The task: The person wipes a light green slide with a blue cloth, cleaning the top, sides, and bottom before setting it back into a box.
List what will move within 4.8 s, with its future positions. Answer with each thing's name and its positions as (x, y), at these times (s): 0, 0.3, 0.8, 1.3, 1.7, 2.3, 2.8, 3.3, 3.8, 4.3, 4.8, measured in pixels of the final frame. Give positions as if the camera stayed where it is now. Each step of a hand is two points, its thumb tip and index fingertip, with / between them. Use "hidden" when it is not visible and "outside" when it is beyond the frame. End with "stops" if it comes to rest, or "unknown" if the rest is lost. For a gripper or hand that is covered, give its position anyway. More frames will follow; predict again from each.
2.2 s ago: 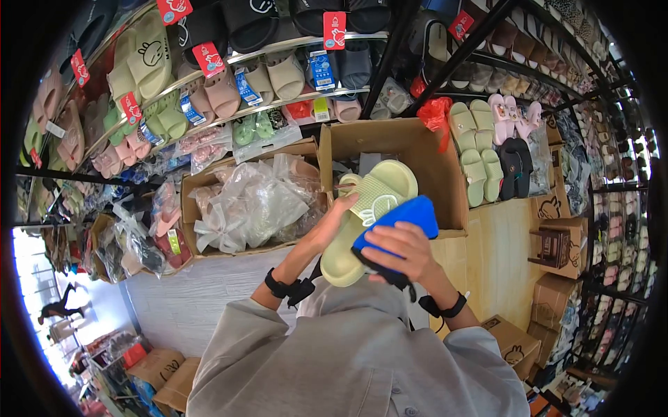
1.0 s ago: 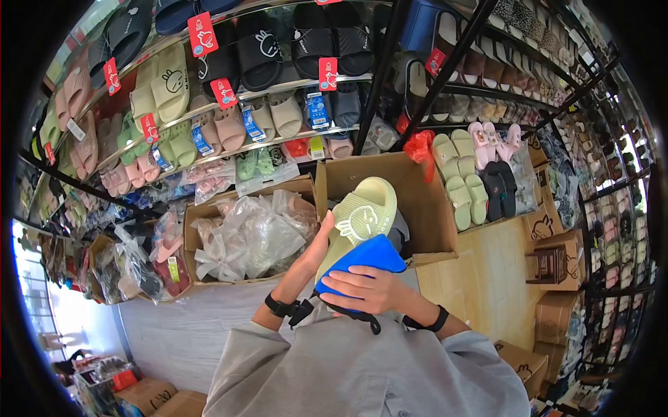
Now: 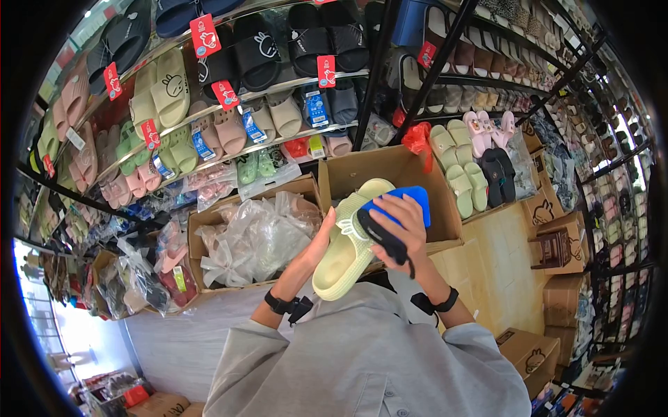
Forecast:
pair of light green bunny slides: (352, 237) (353, 223) (344, 235) (344, 236) (353, 227) (345, 238) (349, 232) (352, 232) (345, 244) (356, 233) (350, 248)
blue cleaning cloth with black trim: (395, 217) (358, 263) (374, 234) (387, 216) (362, 256) (383, 224) (372, 243) (369, 247) (391, 218) (349, 279) (399, 212)
left hand: (327, 204)/(361, 211) (326, 199)/(359, 204) (323, 201)/(354, 202) (324, 201)/(356, 203) (328, 198)/(357, 203) (327, 204)/(356, 209) (330, 201)/(359, 204) (330, 203)/(359, 207) (330, 208)/(357, 210) (333, 202)/(358, 206) (338, 214)/(359, 217)
right hand: (368, 244)/(371, 212) (334, 301)/(321, 285) (344, 264)/(342, 237) (361, 244)/(360, 214) (335, 296)/(327, 274) (355, 249)/(357, 218) (351, 284)/(342, 259) (339, 282)/(334, 253) (367, 246)/(366, 217) (328, 315)/(312, 297) (384, 219)/(384, 192)

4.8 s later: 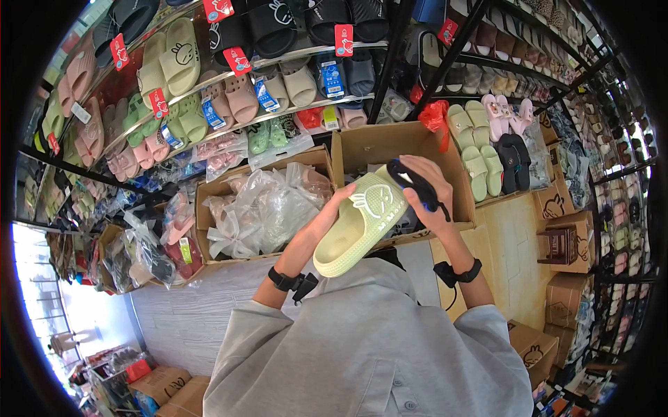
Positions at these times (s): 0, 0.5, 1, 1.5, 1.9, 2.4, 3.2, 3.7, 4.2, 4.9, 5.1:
pair of light green bunny slides: (362, 220) (366, 202) (351, 212) (362, 196) (357, 200) (358, 219) (367, 208) (364, 225) (367, 207) (365, 225) (359, 225)
blue cleaning cloth with black trim: (416, 185) (363, 240) (399, 186) (362, 227) (378, 213) (413, 182) (391, 222) (420, 184) (356, 262) (415, 189) (401, 214)
left hand: (351, 183)/(373, 189) (346, 168)/(368, 179) (341, 173)/(369, 183) (340, 164)/(375, 172) (341, 166)/(372, 172) (346, 178)/(373, 188) (350, 176)/(379, 181) (348, 182)/(375, 192) (342, 167)/(369, 170) (350, 186)/(372, 192) (348, 182)/(377, 189)
right hand: (401, 190)/(402, 162) (336, 282)/(323, 260) (375, 216)/(373, 187) (332, 275)/(319, 247) (351, 263)/(343, 238) (392, 192)/(395, 163) (366, 272)/(355, 245) (402, 194)/(404, 163) (334, 299)/(317, 286) (402, 196)/(405, 166) (367, 244)/(368, 215)

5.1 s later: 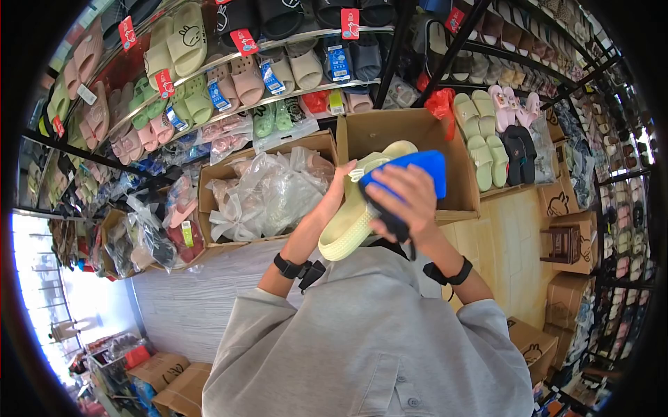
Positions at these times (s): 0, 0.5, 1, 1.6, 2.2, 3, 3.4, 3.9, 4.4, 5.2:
pair of light green bunny slides: (361, 201) (366, 196) (357, 216) (376, 189) (425, 190) (439, 181) (434, 177) (445, 164) (443, 179) (449, 174)
blue cleaning cloth with black trim: (404, 187) (382, 216) (410, 183) (383, 227) (467, 165) (479, 168) (487, 156) (466, 188) (502, 155) (491, 170)
left hand: (351, 157)/(381, 166) (345, 160)/(376, 167) (347, 169)/(377, 181) (348, 162)/(375, 170) (442, 179)/(429, 166) (436, 148)/(446, 169) (431, 150)/(445, 168) (429, 136)/(443, 153) (440, 144)/(455, 164) (448, 145)/(460, 166)
right hand: (369, 217)/(370, 187) (358, 266)/(345, 246) (386, 207)/(389, 171) (369, 274)/(350, 263) (446, 194)/(447, 167) (471, 207)/(466, 184) (467, 186)/(467, 164) (453, 225)/(447, 212) (482, 169)/(489, 148) (473, 203)/(474, 182)

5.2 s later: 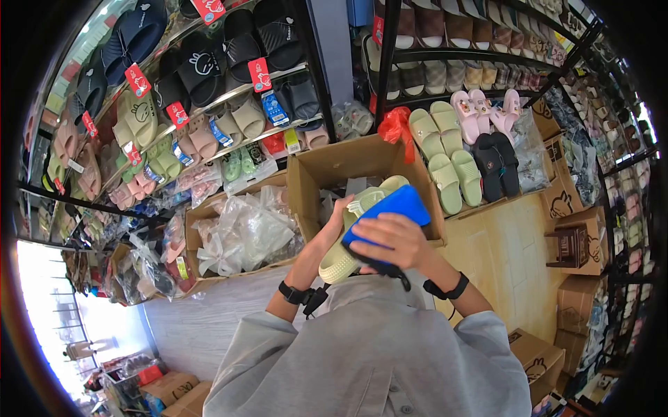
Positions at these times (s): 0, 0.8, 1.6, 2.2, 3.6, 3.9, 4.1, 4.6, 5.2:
pair of light green bunny slides: (359, 223) (371, 223) (356, 234) (352, 241) hidden hidden hidden hidden (354, 237)
blue cleaning cloth with black trim: (386, 223) (367, 256) (387, 229) (397, 226) (384, 242) (371, 267) (403, 222) (374, 249) (403, 215)
left hand: (353, 193)/(377, 210) (377, 212)/(391, 208) (351, 202)/(371, 220) (357, 213)/(369, 211) unknown
right hand: (362, 263)/(354, 244) (342, 297)/(329, 285) (356, 266)/(351, 240) (371, 262)/(365, 240) (352, 279)/(349, 252) (350, 307)/(337, 293) (377, 247)/(380, 220) (345, 292)/(338, 264) (379, 242)/(382, 212)

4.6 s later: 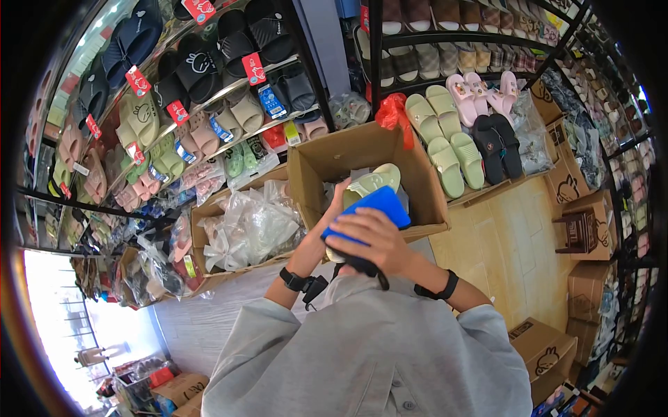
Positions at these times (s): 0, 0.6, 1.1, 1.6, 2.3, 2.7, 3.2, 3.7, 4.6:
pair of light green bunny slides: hidden (351, 217) (354, 217) (357, 216) (366, 208) (354, 217) (362, 210) (363, 212) (373, 206)
blue cleaning cloth with black trim: (367, 223) (396, 189) (374, 214) (396, 201) (358, 249) (396, 195) (384, 213) (390, 210) (374, 237)
right hand: (341, 269)/(332, 239) (374, 217)/(375, 187) (346, 257)/(339, 229) (372, 241)/(369, 212) (340, 295)/(323, 280) (375, 228)/(372, 199) (356, 251)/(350, 224) (366, 256)/(361, 226) (350, 286)/(336, 265)

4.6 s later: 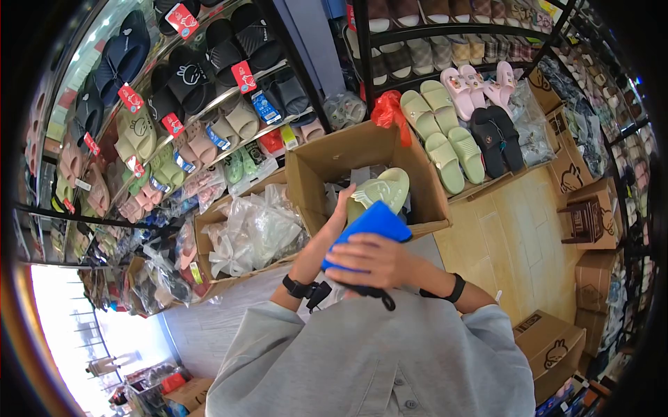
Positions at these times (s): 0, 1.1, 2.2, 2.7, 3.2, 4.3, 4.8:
pair of light green bunny slides: (368, 208) (367, 212) (360, 213) (343, 225) (350, 218) (349, 220) (343, 224)
blue cleaning cloth with black trim: (367, 242) (367, 239) (355, 240) (376, 218) (369, 219) stops
left hand: (350, 188)/(374, 205) (349, 188)/(376, 209) (342, 188)/(367, 207) (338, 193)/(363, 207) (337, 186)/(362, 201) (332, 206)/(353, 199) (334, 194)/(359, 202)
right hand: (345, 291)/(330, 271) (344, 287)/(330, 267) (331, 285)/(317, 263) (355, 261)/(348, 238) (338, 256)/(334, 227) (335, 260)/(328, 232) (346, 269)/(336, 245)

